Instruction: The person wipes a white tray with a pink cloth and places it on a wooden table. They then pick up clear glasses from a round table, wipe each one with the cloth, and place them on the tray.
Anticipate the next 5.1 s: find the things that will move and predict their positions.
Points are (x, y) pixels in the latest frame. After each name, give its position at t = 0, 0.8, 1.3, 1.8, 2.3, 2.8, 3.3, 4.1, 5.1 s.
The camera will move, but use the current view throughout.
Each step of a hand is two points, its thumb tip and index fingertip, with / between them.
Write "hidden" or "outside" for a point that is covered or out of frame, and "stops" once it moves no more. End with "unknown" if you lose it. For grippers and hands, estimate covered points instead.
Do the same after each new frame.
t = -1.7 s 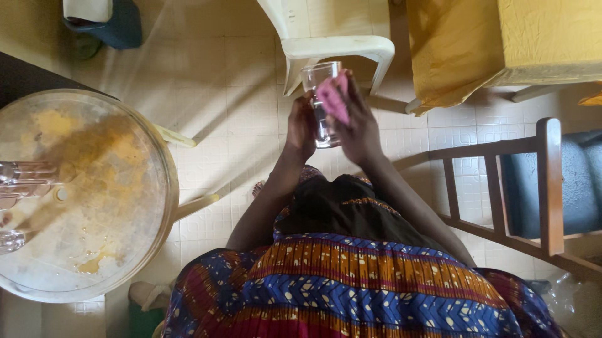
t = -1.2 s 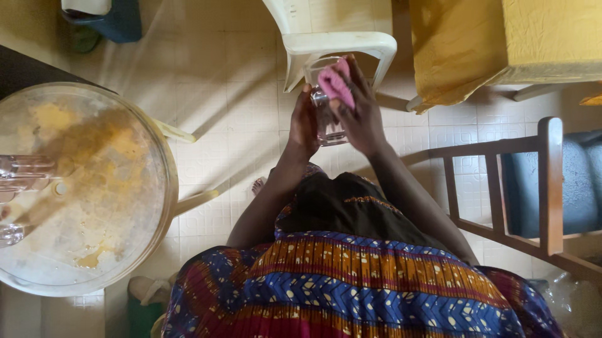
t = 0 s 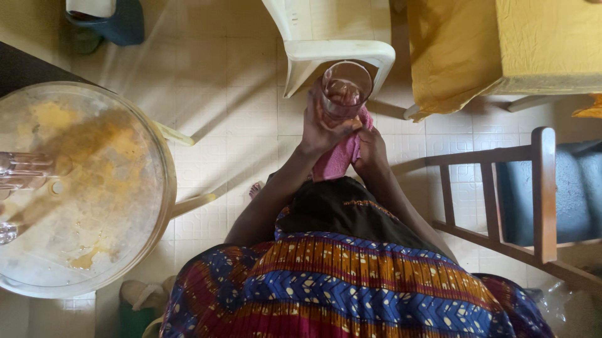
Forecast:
clear drinking glass: (342, 97) (343, 116) (352, 127) (359, 117) (369, 98) (389, 58) outside outside outside
pink cloth: (340, 152) (386, 98) (370, 120) (378, 131) (393, 111) (402, 139) (442, 81) (534, 4) outside
left hand: (359, 122)/(325, 74) (347, 145)/(337, 94) (341, 153)/(347, 100) (345, 135)/(353, 91) (368, 121)/(360, 81) (366, 59)/(396, 55) (438, 4)/(458, 6) outside/(516, 6) outside
right hand: (345, 138)/(343, 123) (405, 113)/(418, 88) (378, 164)/(373, 141) (385, 155)/(379, 130) (386, 123)/(412, 90) (422, 140)/(416, 121) (455, 58)/(457, 55) (558, 1)/outside outside

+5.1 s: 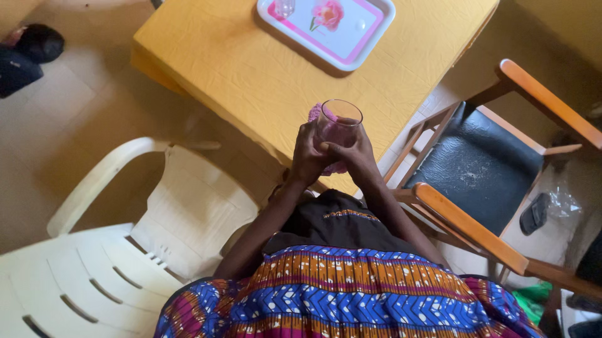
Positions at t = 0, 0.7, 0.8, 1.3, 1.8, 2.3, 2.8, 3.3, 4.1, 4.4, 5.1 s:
clear drinking glass: (339, 133) (319, 52) (322, 36) outside outside outside outside stops
clear drinking glass: (284, 7) (284, 7) (284, 7) (284, 7) (284, 7) (284, 7) (284, 7) outside (327, 66) (334, 70) (365, 98)
pink cloth: (325, 131) (292, 72) (294, 59) (319, 53) (317, 48) (313, 46) (307, 57) (320, 23) (343, 27) (328, 83) (375, 110)
left hand: (343, 150)/(325, 120) (292, 48)/(291, 49) (292, 33)/(291, 32) (311, 27)/(313, 23) (308, 26)/(310, 25) (305, 24)/(308, 24) (303, 30)/(306, 35) outside (316, 32)/(336, 51) (322, 39)/(343, 56) (360, 73)/(364, 84)
right hand: (325, 146)/(339, 121) (304, 41)/(322, 33) (305, 23)/(326, 15) outside outside outside (300, 36)/(308, 32) outside outside (333, 76)/(340, 56) (396, 83)/(381, 77)

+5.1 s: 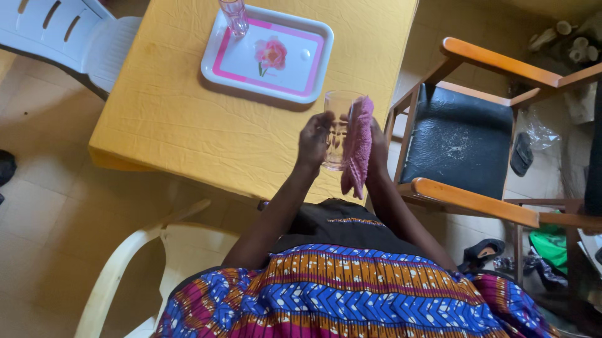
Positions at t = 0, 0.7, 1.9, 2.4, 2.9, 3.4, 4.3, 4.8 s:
clear drinking glass: (340, 131) (327, 127) (340, 160) (348, 157) (352, 182) (350, 171) (328, 145) (315, 137)
pink cloth: (357, 146) (365, 164) (344, 160) (376, 147) (365, 181) (371, 180) (346, 146) (345, 135)
left hand: (329, 115)/(335, 118) (302, 110)/(323, 100) (356, 184)/(348, 137) (358, 183)/(353, 139) (350, 208)/(360, 163) (354, 200)/(374, 161) (345, 160)/(341, 119) (335, 151)/(315, 115)
right hand: (368, 117)/(351, 111) (355, 137)/(342, 129) (373, 186)/(345, 160) (394, 175)/(399, 154) (374, 205)/(369, 191) (376, 184)/(370, 175) (360, 150)/(350, 135) (359, 147)/(356, 112)

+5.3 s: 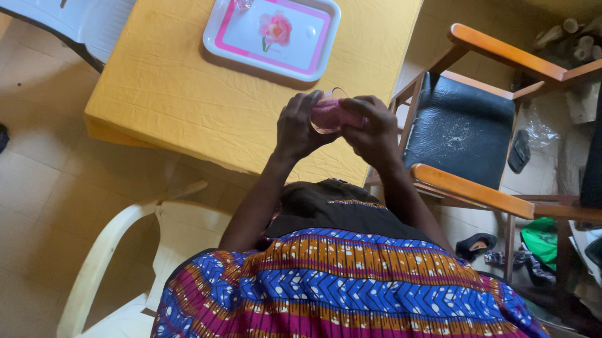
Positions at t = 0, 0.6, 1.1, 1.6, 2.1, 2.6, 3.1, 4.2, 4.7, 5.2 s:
clear drinking glass: (325, 113) (317, 124) (265, 92) (226, 31) (218, 22) (220, 22) stops
pink cloth: (334, 115) (324, 96) (309, 131) (258, 74) (250, 72) (252, 69) (255, 72) (334, 147) (314, 210) (273, 312)
left hand: (340, 131)/(320, 93) (307, 105)/(322, 103) (268, 80)/(257, 75) (246, 41)/(216, 22) (236, 29)/(210, 13) (239, 28)/(207, 15) (240, 37)/(205, 30) (320, 136)/(328, 129) (292, 208)/(296, 198) outside
right hand: (345, 127)/(345, 100) (341, 114)/(334, 86) (325, 144)/(313, 130) (265, 69)/(253, 54) (247, 59)/(245, 48) (250, 57)/(246, 48) (250, 59)/(247, 49) (347, 139)/(338, 139) (324, 200)/(309, 204) (292, 314)/(267, 299)

